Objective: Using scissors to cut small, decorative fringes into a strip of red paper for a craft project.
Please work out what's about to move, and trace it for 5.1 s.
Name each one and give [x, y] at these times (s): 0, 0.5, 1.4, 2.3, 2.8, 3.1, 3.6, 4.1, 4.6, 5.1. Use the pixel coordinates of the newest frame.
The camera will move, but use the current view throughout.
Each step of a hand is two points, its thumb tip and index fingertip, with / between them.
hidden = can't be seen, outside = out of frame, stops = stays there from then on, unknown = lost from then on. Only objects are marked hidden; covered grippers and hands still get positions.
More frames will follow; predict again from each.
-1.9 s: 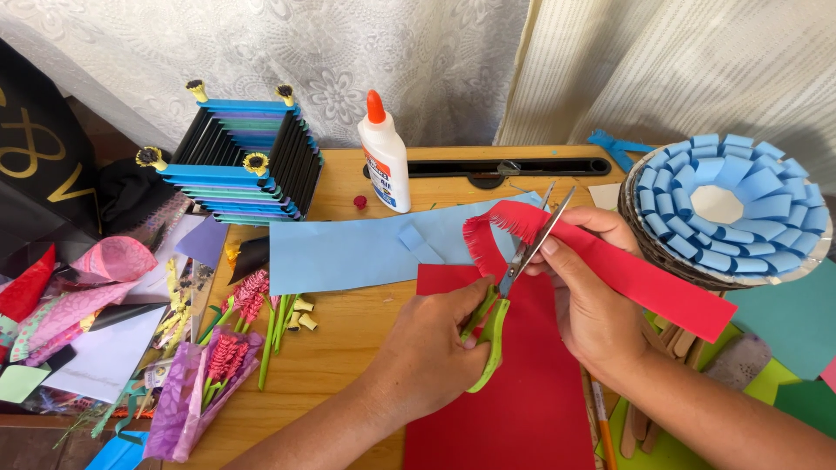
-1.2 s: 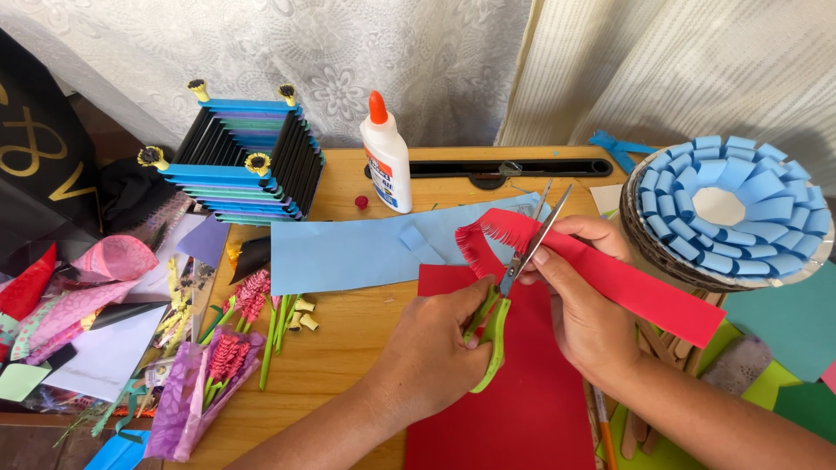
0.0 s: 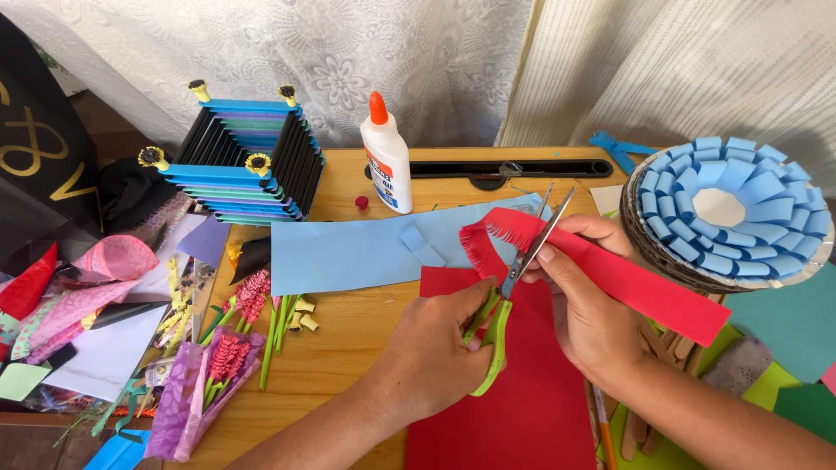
left hand: [488, 338]/[512, 322] [476, 337]/[489, 337] [488, 337]/[507, 321] [482, 339]/[506, 325] [485, 333]/[504, 325] [477, 336]/[487, 337] [484, 337]/[508, 321] [479, 336]/[506, 324] [479, 337]/[491, 333] [482, 340]/[499, 332]

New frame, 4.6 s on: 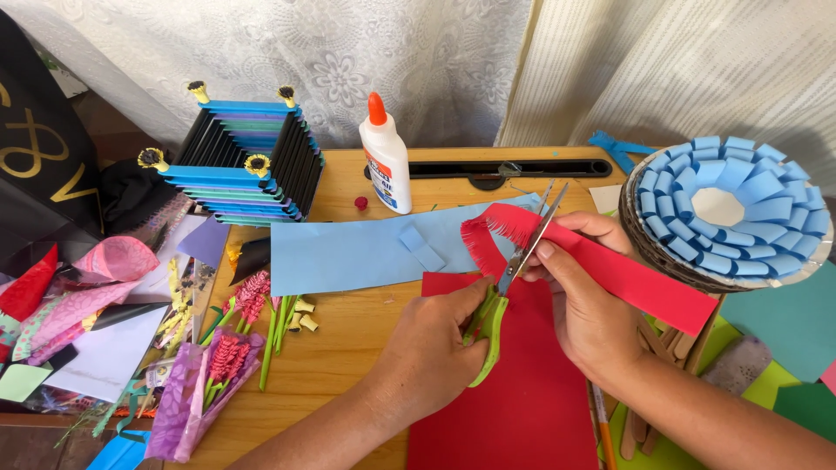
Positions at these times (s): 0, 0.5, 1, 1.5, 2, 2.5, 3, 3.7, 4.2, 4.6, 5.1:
left hand: [477, 336]/[490, 332] [481, 339]/[498, 331] [479, 340]/[499, 333] [484, 338]/[508, 324] [478, 338]/[495, 336] [491, 338]/[511, 325] [484, 337]/[496, 337] [482, 335]/[502, 330] [486, 337]/[515, 313] [485, 338]/[491, 341] [483, 339]/[505, 328]

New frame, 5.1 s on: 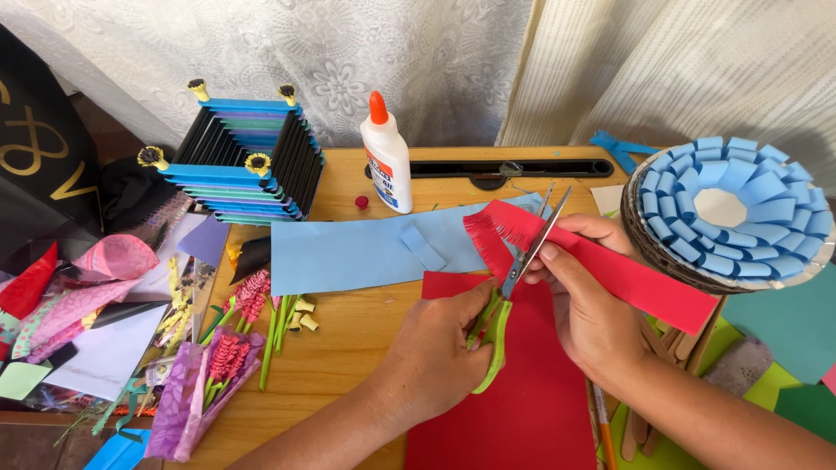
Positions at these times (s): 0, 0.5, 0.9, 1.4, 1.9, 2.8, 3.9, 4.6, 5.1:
left hand: [484, 339]/[506, 328] [487, 341]/[514, 315] [482, 339]/[505, 326] [486, 338]/[506, 326] [485, 342]/[512, 295] [485, 338]/[509, 323] [486, 336]/[513, 314] [480, 339]/[509, 319] [482, 338]/[506, 324]

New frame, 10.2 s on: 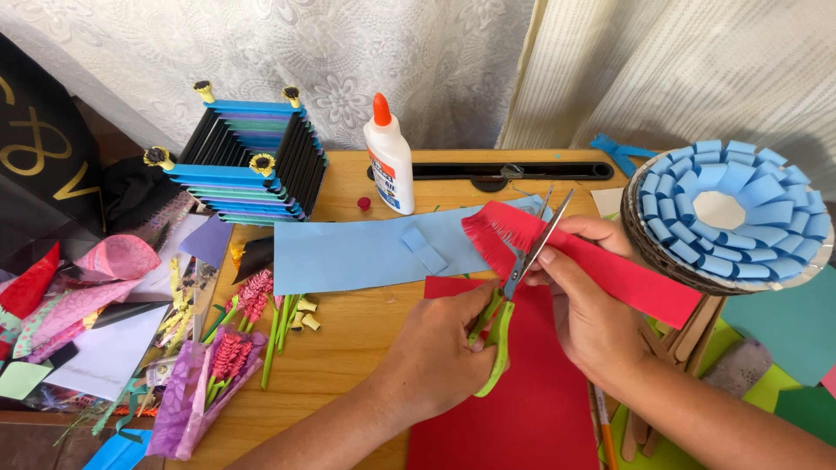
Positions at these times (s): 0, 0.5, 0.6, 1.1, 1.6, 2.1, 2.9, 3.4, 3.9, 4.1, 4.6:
fringed red paper strip: [567, 243] [563, 239] [576, 230] [586, 232] [587, 246] [575, 252] [559, 260] [583, 243] [573, 250] stops
left hand: [492, 341]/[511, 330] [501, 338]/[500, 339] [515, 347]/[488, 344] [489, 347]/[506, 332] [490, 358]/[497, 286] [481, 358]/[491, 281] [483, 347]/[500, 280] [489, 351]/[514, 305] [495, 351]/[505, 282] [493, 350]/[511, 290] [486, 348]/[518, 314]
right hand: [544, 252]/[562, 231] [542, 249]/[556, 226] [557, 241]/[572, 220] [561, 242]/[583, 221] [557, 253]/[576, 228] [549, 262]/[570, 240] [531, 270]/[550, 249] [556, 255]/[580, 230] [550, 262]/[570, 236] stops

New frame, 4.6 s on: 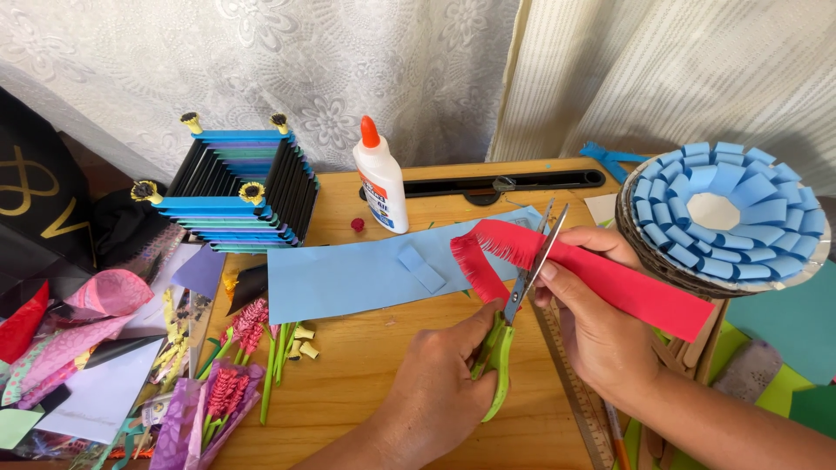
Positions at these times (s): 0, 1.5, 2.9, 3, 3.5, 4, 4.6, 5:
left hand: [489, 365]/[520, 328] [498, 361]/[519, 342] [498, 361]/[519, 344] [492, 366]/[516, 349] [489, 369]/[520, 345] [486, 368]/[519, 338] [482, 368]/[527, 324] [498, 358]/[525, 331]

